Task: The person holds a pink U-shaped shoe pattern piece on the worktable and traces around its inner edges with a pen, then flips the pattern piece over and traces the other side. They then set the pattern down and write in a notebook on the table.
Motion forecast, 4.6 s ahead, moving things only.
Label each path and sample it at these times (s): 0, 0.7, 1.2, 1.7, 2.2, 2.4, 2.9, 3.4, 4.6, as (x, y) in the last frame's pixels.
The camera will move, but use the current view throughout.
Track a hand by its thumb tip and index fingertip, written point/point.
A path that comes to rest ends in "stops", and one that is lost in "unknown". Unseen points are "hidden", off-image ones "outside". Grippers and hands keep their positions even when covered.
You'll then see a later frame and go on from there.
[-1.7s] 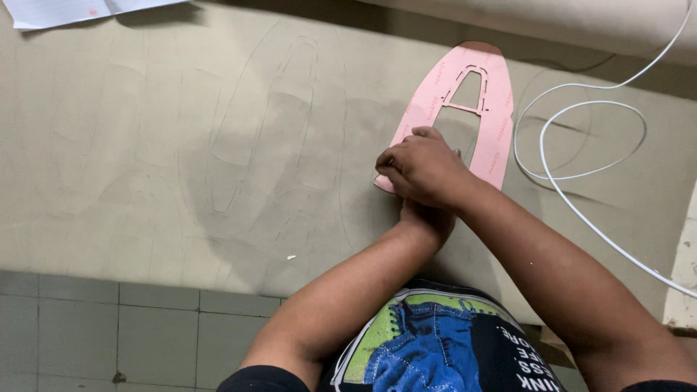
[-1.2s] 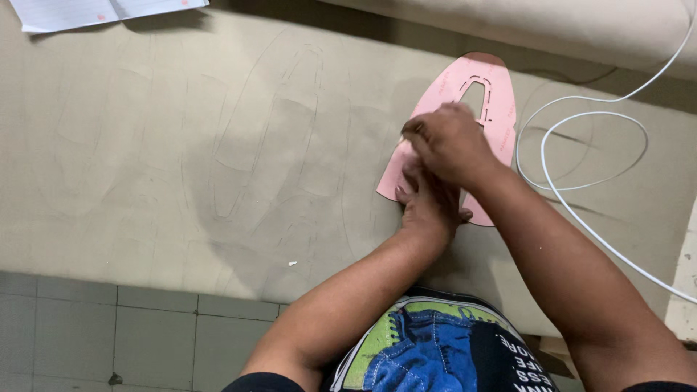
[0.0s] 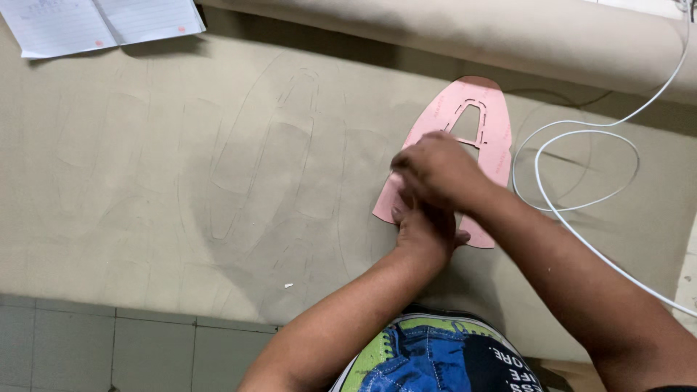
thin marking pen: hidden (456, 82) (468, 76) (508, 84) (522, 119) (513, 99) (527, 140) (525, 162) (515, 262)
left hand: (469, 242)/(441, 186) (466, 239)/(474, 187) stops
right hand: (404, 171)/(399, 166) (462, 77)/(463, 74) (480, 67)/(480, 64) (508, 74)/(511, 72) (522, 114)/(520, 115) (520, 103)/(518, 102) (525, 140)/(522, 139) (522, 169)/(519, 164) (510, 265)/(507, 259)

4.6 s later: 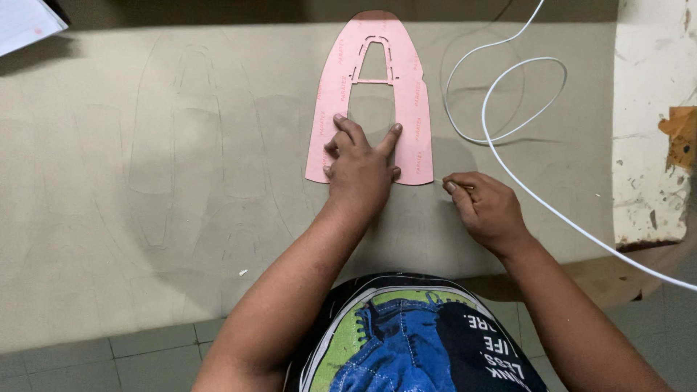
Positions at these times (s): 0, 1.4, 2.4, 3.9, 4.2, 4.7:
thin marking pen: (454, 184) (414, 187) (407, 155) (400, 135) (404, 103) (405, 81)
left hand: (398, 173)/(399, 126) (367, 158)/(398, 123) (366, 163)/(398, 127) (316, 137)/(330, 77) stops
right hand: (450, 187)/(448, 183) (414, 192)/(410, 186) (402, 159)/(402, 155) (397, 142)/(403, 139) (399, 108)/(403, 105) (398, 86)/(400, 83)

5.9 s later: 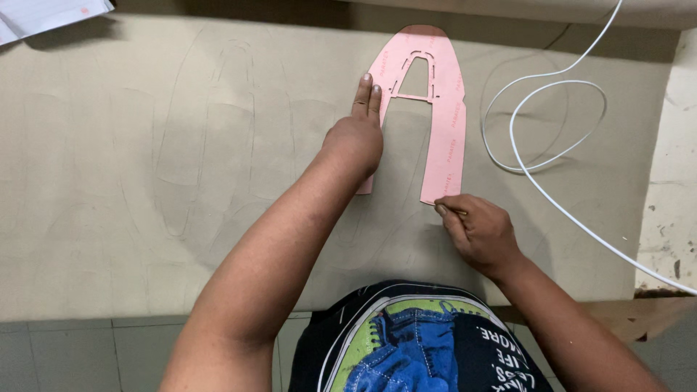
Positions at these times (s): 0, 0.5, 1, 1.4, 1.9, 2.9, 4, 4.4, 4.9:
thin marking pen: (449, 208) (457, 109) (454, 104) (445, 75) (439, 48) (422, 55) (412, 90) (412, 94) (406, 94)
right hand: (443, 208)/(443, 205) (452, 109)/(450, 104) (450, 104)/(446, 101) (441, 72)/(443, 72) (435, 45)/(436, 44) (417, 57)/(419, 57) (412, 88)/(410, 87) (408, 96)/(407, 94) (401, 96)/(402, 93)

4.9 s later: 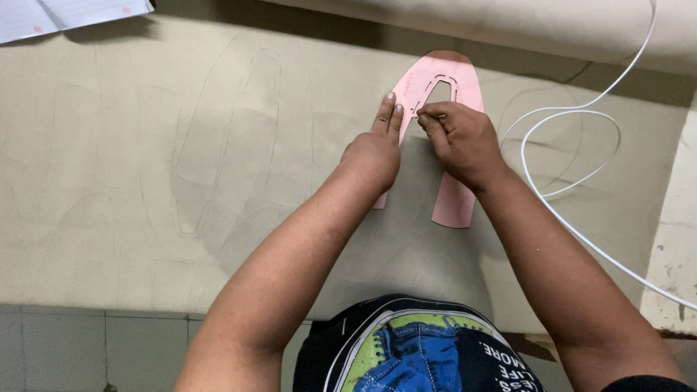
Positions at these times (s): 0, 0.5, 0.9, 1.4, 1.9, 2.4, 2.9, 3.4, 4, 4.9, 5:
thin marking pen: (429, 117) (406, 166) (396, 208) (407, 202) (402, 215) (383, 219) (385, 217) (449, 110) (435, 98) (457, 67) (448, 77)
left hand: (370, 159)/(393, 104) (370, 179)/(395, 103) (370, 178)/(398, 100) (372, 183)/(400, 101) (369, 186)/(401, 100) (371, 182)/(401, 105) (371, 186)/(399, 103) (379, 170)/(396, 106) (382, 160)/(398, 103) (384, 181)/(410, 99) (389, 165)/(412, 95)
right hand: (425, 118)/(425, 115) (411, 168)/(408, 162) (397, 213)/(394, 205) (409, 209)/(403, 202) (405, 223)/(397, 213) (381, 225)/(371, 211) (386, 228)/(379, 216) (448, 112)/(446, 107) (432, 97)/(434, 94) (449, 66)/(452, 65) (447, 73)/(450, 71)

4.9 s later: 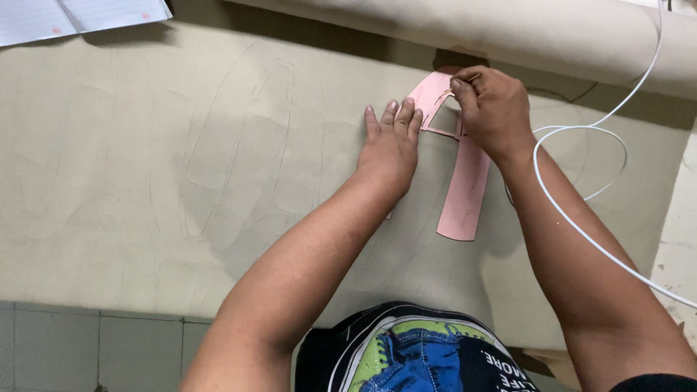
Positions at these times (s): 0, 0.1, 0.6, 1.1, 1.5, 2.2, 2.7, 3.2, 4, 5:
thin marking pen: (460, 84) (450, 93) (472, 86) (472, 87) (481, 92) (485, 102) (482, 100) (477, 123) (486, 134) (445, 124)
left hand: (386, 190)/(414, 112) (392, 175)/(415, 108) (383, 197)/(418, 107) (384, 188)/(417, 111) (392, 173)/(426, 112) (393, 163)/(424, 111) (392, 166)/(424, 112) (395, 157)/(423, 110) (382, 168)/(424, 113) (376, 202)/(415, 108)
right hand: (452, 83)/(455, 82) (450, 89)/(453, 87) (468, 79)/(469, 81) (474, 80)/(474, 83) (477, 88)/(480, 87) (483, 96)/(485, 96) (479, 99)/(481, 99) (474, 124)/(477, 123) (483, 132)/(484, 131) (442, 123)/(439, 120)

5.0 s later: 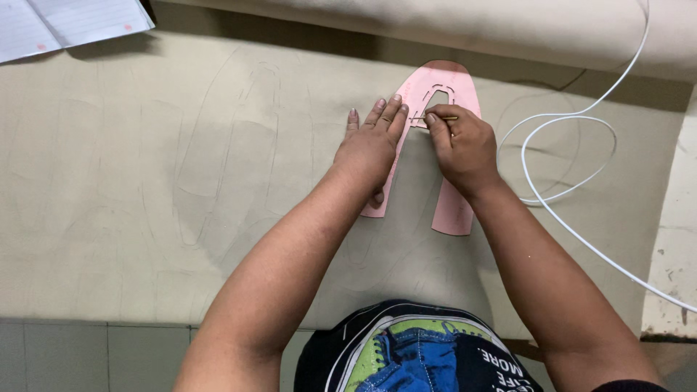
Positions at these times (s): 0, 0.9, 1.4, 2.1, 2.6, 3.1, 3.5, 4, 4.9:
pink U-shaped shoe pattern: (429, 132) (422, 125) (403, 113) (465, 243) (490, 188) (492, 190) (490, 192) (495, 194) (496, 197)
thin marking pen: (435, 119) (502, 159) (562, 183) (554, 185) (548, 186) (555, 188) (554, 182) (562, 184) (589, 134)
left hand: (370, 202)/(403, 104) (394, 177)/(395, 104) (370, 170)/(335, 131) (391, 223)/(394, 196) (439, 227)/(430, 187) (445, 231)/(434, 189) (446, 236)/(434, 191) (449, 238)/(440, 194) (460, 256)/(451, 209)
right hand: (431, 118)/(428, 115) (503, 163)/(498, 134) (546, 195)/(552, 162) (493, 218)/(482, 218) (527, 190)/(532, 183) (534, 195)/(537, 195) (535, 194)/(543, 202) (539, 195)/(546, 200) (567, 145)/(570, 127)

